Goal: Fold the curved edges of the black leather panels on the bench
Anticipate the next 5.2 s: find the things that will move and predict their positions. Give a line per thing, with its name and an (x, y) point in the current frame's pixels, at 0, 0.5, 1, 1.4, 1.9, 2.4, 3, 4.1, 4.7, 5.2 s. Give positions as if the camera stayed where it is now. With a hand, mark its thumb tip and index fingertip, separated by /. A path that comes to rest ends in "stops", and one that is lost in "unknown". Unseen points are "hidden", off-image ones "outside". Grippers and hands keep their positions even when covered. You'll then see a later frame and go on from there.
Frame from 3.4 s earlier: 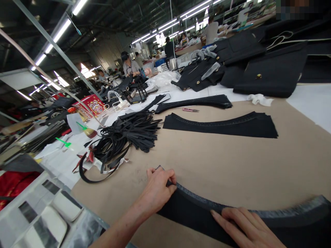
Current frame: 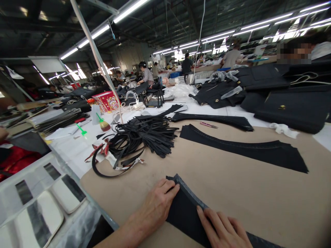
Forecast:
curved black leather panel: (207, 231) (181, 184) (182, 215) (186, 225) (186, 226) (183, 225) (179, 219) (180, 192) (214, 237) (219, 239)
left hand: (172, 194)/(183, 187) (177, 188)/(176, 191) (171, 192)/(178, 193) (170, 194)/(177, 191) (171, 196)/(177, 192) (170, 197)/(177, 193) (170, 195)/(178, 191) (181, 186)/(187, 175) (177, 185)/(183, 184) (177, 183)/(183, 181)

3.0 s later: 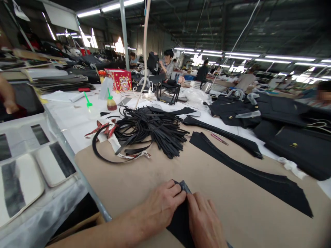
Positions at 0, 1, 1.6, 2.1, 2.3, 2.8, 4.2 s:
curved black leather panel: (185, 231) (186, 200) outside outside outside outside (199, 244)
left hand: (178, 202)/(187, 200) (189, 194)/(197, 185) (185, 193)/(192, 193) (186, 191)/(193, 191) (186, 189)/(192, 192) (178, 197)/(190, 196) (173, 200)/(186, 195)
right hand: (195, 204)/(187, 203) (202, 203)/(197, 188) (198, 202)/(194, 195) (196, 205)/(191, 200) (198, 206)/(189, 198) (196, 204)/(186, 200) (196, 211)/(182, 187)

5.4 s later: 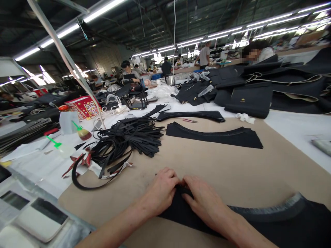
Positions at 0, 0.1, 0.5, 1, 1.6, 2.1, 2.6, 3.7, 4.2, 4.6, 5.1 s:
curved black leather panel: (222, 220) (223, 221) (226, 220) (228, 222) (230, 223) (232, 224) (234, 225) (235, 228) (233, 228) (227, 231) (224, 233)
left hand: (173, 188)/(182, 188) (174, 187)/(183, 188) (173, 184)/(183, 190) (173, 188)/(185, 192) (179, 191)/(189, 193) (178, 196)/(193, 197) (180, 199)/(194, 197) (188, 209)/(205, 201) (200, 219)/(212, 207) (203, 224)/(208, 209) (204, 214)/(220, 214)
right hand: (189, 194)/(182, 189) (188, 193)/(183, 191) (192, 195)/(186, 194) (194, 197)/(190, 198) (197, 198)/(192, 200) (203, 203)/(199, 204) (208, 205)/(203, 209) (219, 210)/(218, 218) (219, 212)/(215, 218) (220, 216)/(216, 219) (223, 220)/(220, 221)

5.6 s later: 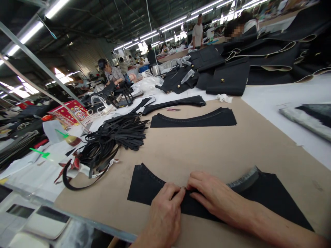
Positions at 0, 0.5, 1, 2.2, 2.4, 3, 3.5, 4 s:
curved black leather panel: (191, 204) (190, 208) (193, 207) (194, 210) (195, 211) (197, 211) stops
left hand: (176, 202)/(190, 192) (173, 200)/(182, 191) (183, 197)/(196, 195) (197, 204)/(211, 196) (199, 201)/(214, 198) (202, 216)/(213, 202) (209, 204)/(218, 197) (215, 224)/(221, 208)
right hand: (193, 193)/(192, 196) (200, 197)/(198, 199) (201, 198)/(199, 199) (215, 201)/(213, 202) (217, 200)/(216, 203) (224, 204)/(224, 208) (227, 203)/(228, 208) (228, 203)/(229, 204)

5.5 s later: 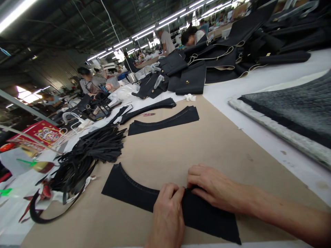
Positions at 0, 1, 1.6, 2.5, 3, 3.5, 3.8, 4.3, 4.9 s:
left hand: (178, 196)/(188, 192) (189, 193)/(199, 188) (192, 201)/(199, 186) (200, 188)/(209, 185) (202, 198)/(208, 183) (207, 203)/(211, 186) (208, 200)/(212, 183) (209, 199)/(213, 181) (218, 197)/(217, 179)
right hand: (197, 189)/(194, 194) (206, 188)/(201, 185) (208, 187)/(205, 189) (216, 183)/(211, 184) (219, 180)/(213, 185) (232, 184)/(212, 186) (234, 184)/(212, 184) (237, 178)/(215, 177) (236, 180)/(215, 177)

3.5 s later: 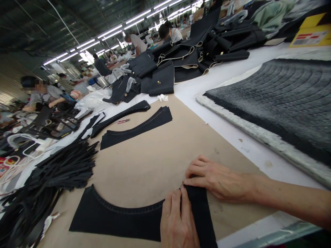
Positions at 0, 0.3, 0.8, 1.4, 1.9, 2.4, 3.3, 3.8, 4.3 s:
curved black leather panel: (140, 223) (139, 224) (138, 224) (137, 223) (138, 225) (133, 229) (137, 231) (132, 221) (131, 176)
left hand: (183, 209)/(185, 190) (184, 205)/(186, 185) (185, 204)/(187, 183) (193, 198)/(190, 180) (183, 208)/(182, 190) (154, 223)/(158, 205) (146, 230)/(151, 211) (76, 215)/(73, 208) (79, 176)/(77, 181)
right hand: (202, 183)/(186, 190) (203, 182)/(185, 188) (206, 176)/(187, 179) (205, 177)/(187, 180) (205, 177)/(184, 176) (206, 188)/(183, 187) (191, 209)/(168, 209) unknown

